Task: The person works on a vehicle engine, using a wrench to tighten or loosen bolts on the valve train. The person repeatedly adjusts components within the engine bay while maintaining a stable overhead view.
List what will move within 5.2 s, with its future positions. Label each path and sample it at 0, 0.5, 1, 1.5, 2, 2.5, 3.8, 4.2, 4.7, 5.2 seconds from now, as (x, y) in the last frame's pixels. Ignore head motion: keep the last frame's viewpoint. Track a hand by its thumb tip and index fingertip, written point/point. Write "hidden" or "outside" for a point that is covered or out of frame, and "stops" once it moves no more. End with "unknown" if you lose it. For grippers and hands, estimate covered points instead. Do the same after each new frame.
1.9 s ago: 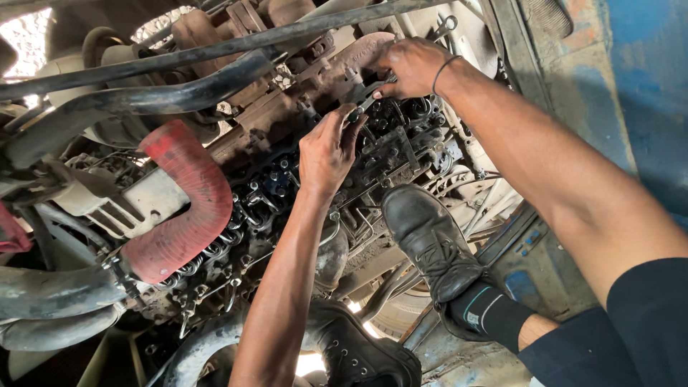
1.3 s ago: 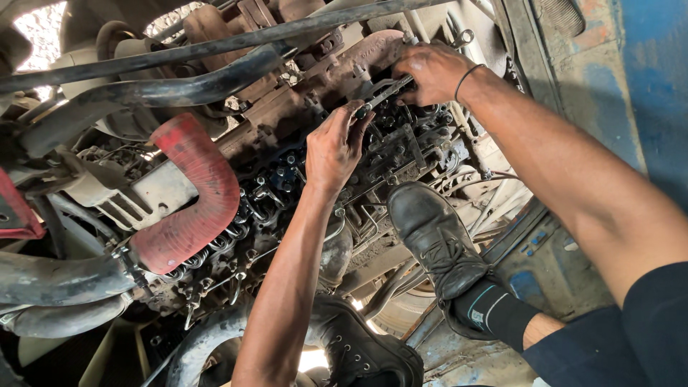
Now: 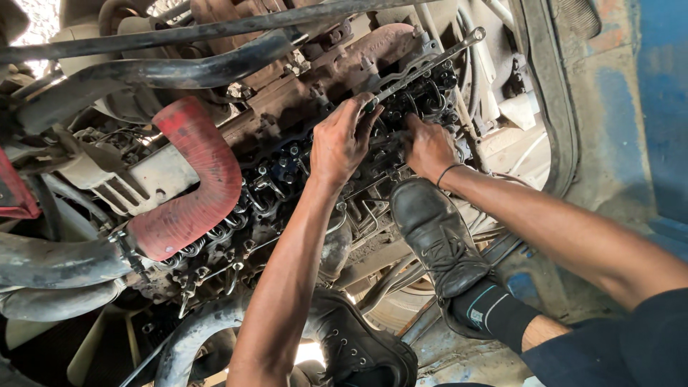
long steel ring wrench: (424, 69) (424, 69) (424, 69) (424, 69) (424, 69) (424, 69) (400, 66) (434, 83) (401, 63) (425, 60)
flat metal feeler gauge: (412, 114) (414, 112) (415, 112) (415, 113) (414, 109) (412, 126) (415, 161) stops
right hand: (410, 138)/(411, 129) (406, 139)/(414, 131) (411, 140)/(414, 130) (414, 143)/(413, 130) (412, 145)/(415, 131) (413, 128)/(417, 114) (408, 78)/(385, 68) (412, 97)/(405, 86) (402, 78)/(386, 68) (402, 90)/(394, 72)

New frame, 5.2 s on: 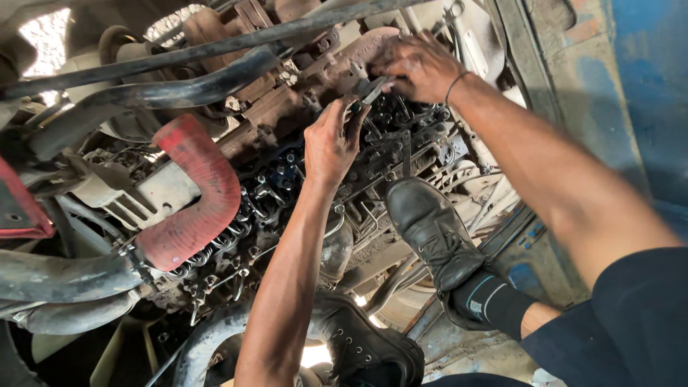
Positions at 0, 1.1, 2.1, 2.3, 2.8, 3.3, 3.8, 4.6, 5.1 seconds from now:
long steel ring wrench: (406, 60) (404, 109) (392, 114) (392, 114) (398, 119) (384, 136) (379, 117) (391, 99) (402, 120)
screwdriver with dark green handle: (351, 108) (344, 121) hidden hidden (326, 147) (325, 146) (322, 139) (350, 110) (348, 109)
left hand: (365, 110)/(353, 99) (359, 125)/(344, 116) (444, 94)/(443, 67) (439, 115)/(441, 108) (327, 152)/(323, 135) (326, 145)/(321, 132) (330, 128)/(324, 121) (361, 110)/(350, 105) (355, 116)/(346, 103)
right hand: (393, 90)/(384, 73) (416, 105)/(427, 84) (465, 90)/(462, 76) (458, 108)/(458, 96) (447, 97)/(451, 103) (422, 114)/(436, 125) (430, 92)/(429, 85) (437, 80)/(428, 77) (441, 114)/(439, 103)

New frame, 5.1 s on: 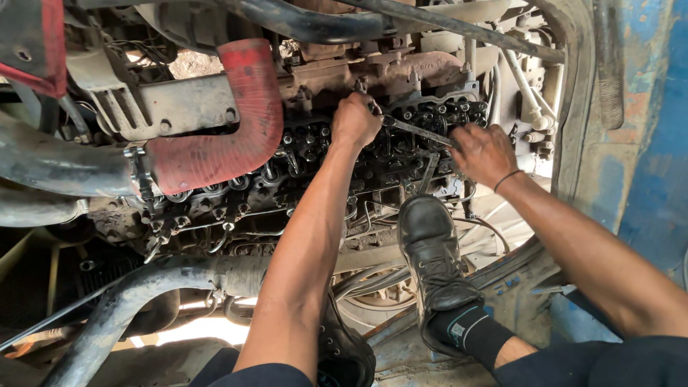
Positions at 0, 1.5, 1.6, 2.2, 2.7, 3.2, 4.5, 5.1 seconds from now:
long steel ring wrench: (439, 139) (433, 118) (433, 118) (433, 118) (433, 118) (433, 118) (459, 110) (459, 109)
screwdriver with dark green handle: (371, 106) hidden hidden (354, 118) (369, 94) (372, 93) (416, 114) (414, 116)
left hand: (376, 117)/(371, 100) (455, 126)/(456, 113) (459, 120)/(458, 115) (364, 89)/(374, 83) (378, 89)/(376, 77) (378, 85)/(377, 73) (410, 124)/(418, 103) (414, 130)/(423, 105)
right hand: (455, 149)/(456, 138) (472, 147)/(479, 123) (475, 144)/(480, 119) (483, 117)/(476, 113) (476, 115)/(477, 110) (447, 113)/(445, 94) (408, 127)/(399, 103) (456, 122)/(443, 108)

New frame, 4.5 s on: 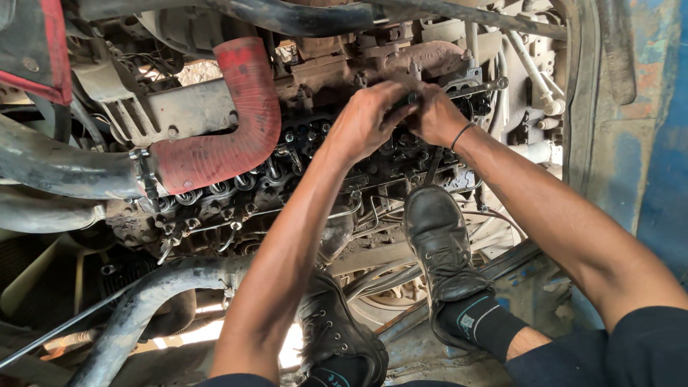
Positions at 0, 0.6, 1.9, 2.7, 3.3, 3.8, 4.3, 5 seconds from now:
long steel ring wrench: (457, 92) (457, 93) (457, 111) (453, 103) (445, 107) stops
flat metal feeler gauge: (433, 166) (433, 166) (433, 166) (433, 166) (429, 145) (431, 146) (428, 146) (424, 154)
right hand: (407, 115)/(396, 91) (456, 107)/(443, 93) (470, 118)/(440, 106) (456, 111)/(440, 94) (428, 151)/(443, 142) (428, 151)/(439, 149) (432, 155)/(443, 149) (414, 160)/(414, 156)

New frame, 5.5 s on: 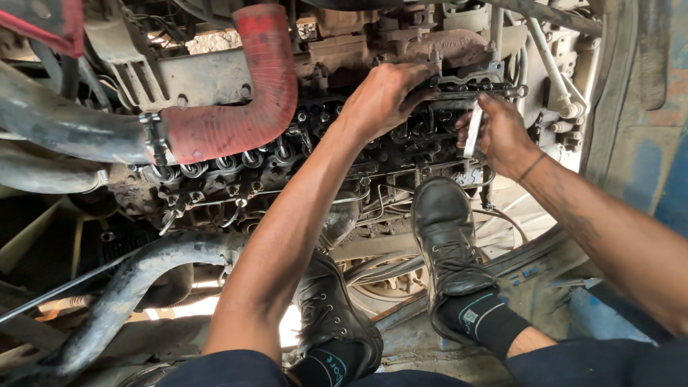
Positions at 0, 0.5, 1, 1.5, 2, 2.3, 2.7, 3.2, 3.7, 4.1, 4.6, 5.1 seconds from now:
flat metal feeler gauge: (473, 129) (380, 170) (381, 143) hidden hidden hidden (394, 156) (388, 148) stops
left hand: (433, 93)/(436, 68) (427, 94)/(435, 67) (426, 94)/(432, 66) (419, 96)/(431, 68) (423, 89)/(429, 66) (423, 89)/(428, 70) (423, 88)/(426, 69) (425, 88)/(429, 67) stops
right hand: (478, 96)/(470, 103) (401, 174)/(382, 162) (382, 175)/(371, 152) (392, 154)/(408, 141) (389, 197)/(384, 191) (364, 219)/(363, 206) (381, 176)/(378, 175) (379, 168)/(379, 166) (379, 169)/(382, 166) (379, 170)/(382, 168) (377, 170)/(380, 168) (381, 165)/(391, 158)

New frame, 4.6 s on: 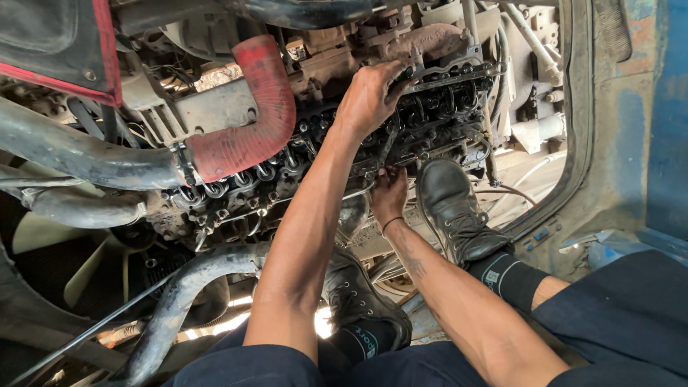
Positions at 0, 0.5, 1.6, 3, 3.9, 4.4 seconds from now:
right hand: (381, 170)/(383, 168) (383, 164)/(392, 157) (374, 155)/(395, 153) (372, 171)/(365, 156) (363, 167)/(360, 161) (366, 144)/(368, 151)

